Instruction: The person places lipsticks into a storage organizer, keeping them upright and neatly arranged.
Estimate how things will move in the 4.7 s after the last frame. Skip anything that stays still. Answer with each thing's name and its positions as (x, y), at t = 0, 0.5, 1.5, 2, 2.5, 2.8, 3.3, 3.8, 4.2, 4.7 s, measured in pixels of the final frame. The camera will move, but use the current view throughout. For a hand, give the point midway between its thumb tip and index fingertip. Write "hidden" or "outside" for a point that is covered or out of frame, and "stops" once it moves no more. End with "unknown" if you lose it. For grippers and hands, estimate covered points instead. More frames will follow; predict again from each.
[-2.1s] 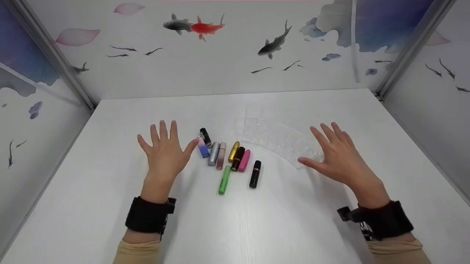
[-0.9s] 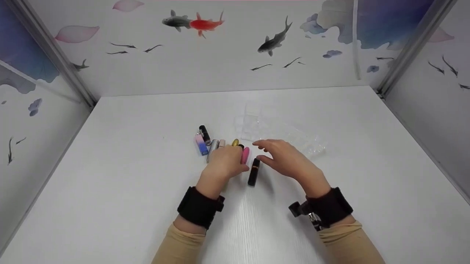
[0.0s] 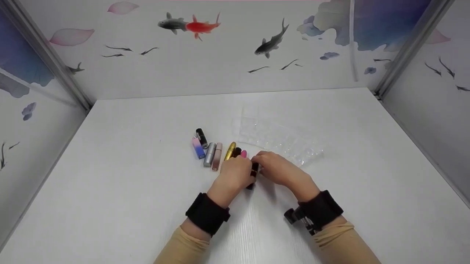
black lipstick with gold band and gold top: (253, 175) (258, 174) (268, 149) (277, 143) (288, 144) (296, 147) (299, 149) (299, 150) (299, 152) (298, 155)
left hand: (254, 174) (254, 178) (268, 150) (280, 144) (290, 147) (295, 148) (298, 150) (296, 154) (298, 156) (300, 158)
right hand: (260, 168) (265, 170) (277, 148) (284, 140) (294, 138) (300, 141) (303, 144) (302, 147) stops

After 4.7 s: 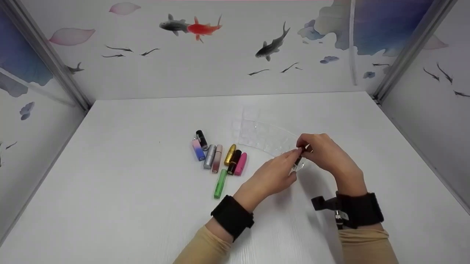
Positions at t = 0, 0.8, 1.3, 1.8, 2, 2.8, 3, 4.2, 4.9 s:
hot pink lipstick: (241, 164) (241, 164) (241, 164) (241, 164) (241, 164) (241, 164) (243, 161) (250, 163) (255, 166)
left hand: (301, 161) (301, 162) (299, 164) (274, 151) (260, 148) (243, 156) (244, 157) (250, 163) (256, 166)
right hand: (302, 153) (302, 153) (301, 153) (295, 144) (284, 147) (251, 165) (251, 164) (257, 168) (263, 164)

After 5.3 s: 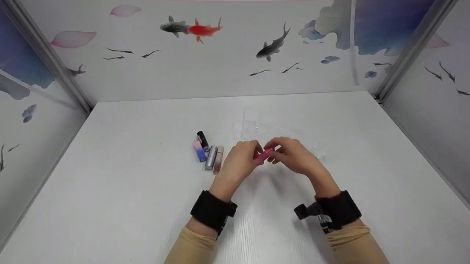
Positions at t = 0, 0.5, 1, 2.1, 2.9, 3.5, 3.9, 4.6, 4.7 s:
hot pink lipstick: (264, 155) (279, 142) (296, 138) (309, 142) (311, 145) (310, 147) stops
left hand: (266, 156) (280, 144) (294, 143) (309, 155) (312, 157) (311, 157) (312, 159) stops
right hand: (270, 153) (285, 139) (303, 133) (313, 137) (315, 139) (314, 141) (313, 143) (313, 147) (313, 147)

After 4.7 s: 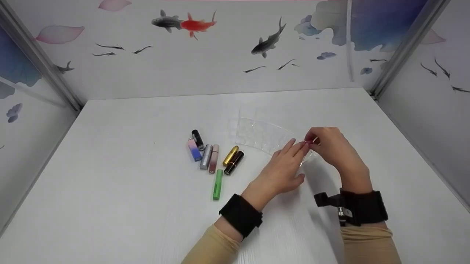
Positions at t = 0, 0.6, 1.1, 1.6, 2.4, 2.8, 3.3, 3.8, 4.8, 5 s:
black lipstick with gold band: (234, 163) (234, 163) (234, 163) (234, 163) (234, 163) (234, 163) (236, 161) (239, 162) (248, 167) (249, 165)
left hand: (308, 160) (308, 159) (307, 158) (289, 149) (233, 151) (234, 156) (237, 161) (240, 163) (246, 169) (248, 166)
right hand: (310, 145) (310, 145) (310, 141) (301, 135) (257, 153) (249, 163) (246, 164) (250, 166) (258, 168) (259, 166)

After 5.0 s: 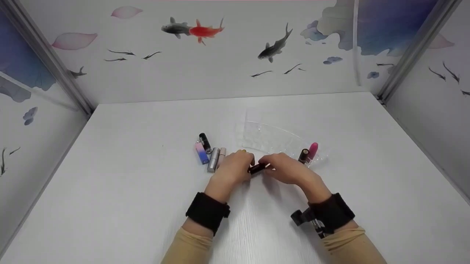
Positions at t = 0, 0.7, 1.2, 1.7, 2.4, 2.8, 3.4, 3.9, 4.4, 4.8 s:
black lipstick with gold band: (256, 169) (266, 145) (280, 143) (290, 143) (295, 147) (295, 149) stops
left hand: (255, 169) (268, 147) (277, 144) (288, 148) (294, 157) (293, 160) (293, 162) unknown
right hand: (267, 170) (277, 142) (288, 137) (295, 136) (298, 140) (297, 143) (297, 146) (297, 148) (297, 147) (295, 143)

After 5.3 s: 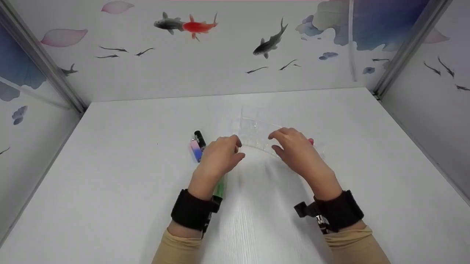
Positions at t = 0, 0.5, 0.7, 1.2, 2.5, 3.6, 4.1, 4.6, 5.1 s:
green lipstick tube: (220, 188) (220, 188) (220, 188) (221, 186) (242, 153) (277, 126) (278, 125) (291, 122) (297, 129)
left hand: (245, 152) (223, 166) (221, 169) (223, 173) (245, 156) (275, 133) (279, 134) (288, 136) (293, 135)
right hand: (275, 145) (250, 164) (241, 170) (231, 178) (250, 154) (284, 124) (287, 124) (294, 120) (301, 122)

